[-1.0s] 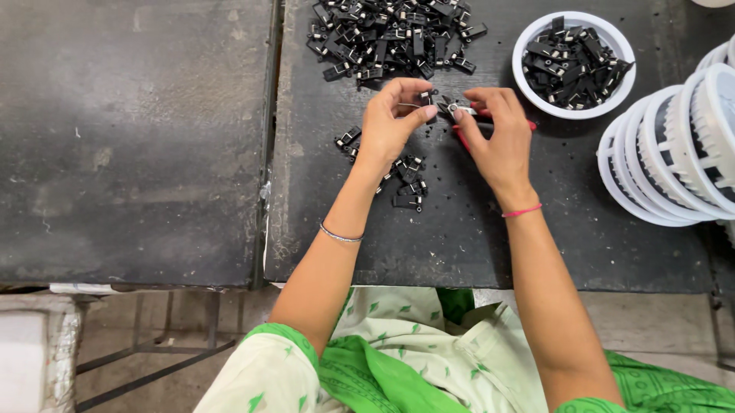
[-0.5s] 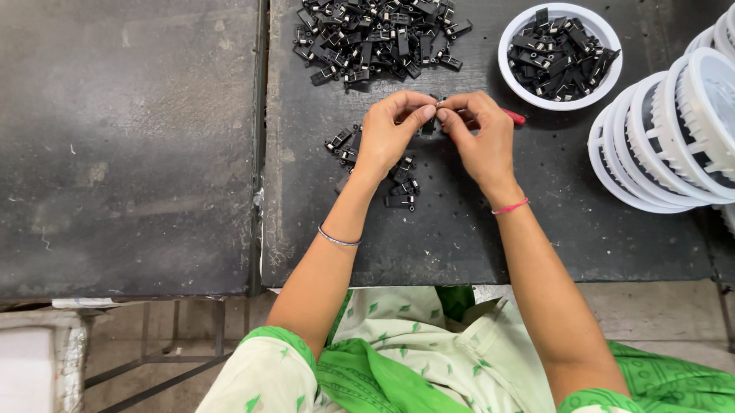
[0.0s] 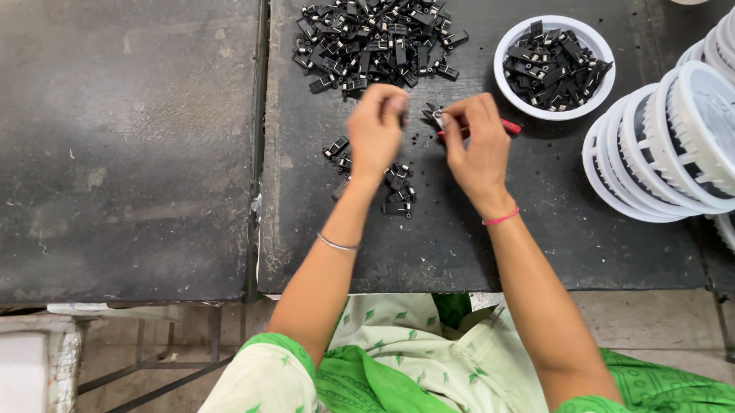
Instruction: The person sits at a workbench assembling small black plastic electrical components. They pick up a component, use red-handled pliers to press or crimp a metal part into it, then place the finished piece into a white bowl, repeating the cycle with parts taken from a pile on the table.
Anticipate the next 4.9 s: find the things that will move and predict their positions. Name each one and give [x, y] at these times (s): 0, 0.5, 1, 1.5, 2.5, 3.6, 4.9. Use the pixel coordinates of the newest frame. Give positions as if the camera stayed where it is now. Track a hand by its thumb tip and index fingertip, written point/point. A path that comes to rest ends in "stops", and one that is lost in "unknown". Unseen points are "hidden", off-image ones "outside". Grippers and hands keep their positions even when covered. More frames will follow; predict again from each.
red-handled pliers: [462, 126] [462, 126] [462, 129] [451, 123] [443, 130] [468, 125] [474, 131]
black plastic component with metal clip: [413, 124] [399, 119] [373, 111] [381, 112] [384, 111] [387, 116] [425, 126]
thin metal pin: [421, 111] [433, 111] [421, 104] [409, 98] [413, 101] [414, 104] hidden
left hand: [400, 98]/[402, 98] [431, 119]/[432, 106] [397, 94]/[400, 90] [406, 101]/[410, 95] [410, 102]/[415, 95] [416, 108]/[417, 92] [423, 117]/[429, 107]
right hand: [447, 115]/[452, 113] [444, 113]/[439, 112] [435, 139]/[462, 105] [429, 124]/[446, 100] [419, 131]/[435, 103] [437, 121]/[451, 103] [441, 116]/[440, 106]

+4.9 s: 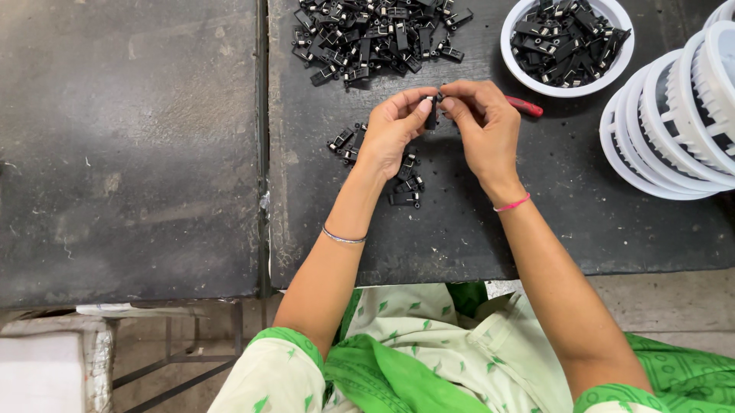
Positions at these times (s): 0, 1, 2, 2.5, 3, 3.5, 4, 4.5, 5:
small bunch of black plastic components: [390, 170] [390, 170] [390, 170] [390, 170] [390, 170] [390, 170] [396, 159] [403, 145] [405, 135]
left hand: [429, 103]/[436, 92] [432, 110]/[437, 102] [437, 106]/[436, 94] [400, 75]/[388, 54] [349, 77]/[335, 54] [343, 72]/[324, 62] [356, 64]/[339, 63] [307, 62]/[308, 61] [268, 69]/[277, 63]
right hand: [448, 100]/[446, 90] [447, 109]/[453, 101] [448, 107]/[467, 94] outside [469, 36]/[475, 14] [439, 96]/[433, 70] [413, 191]/[413, 148] [482, 136]/[493, 102] [358, 193]/[342, 164]

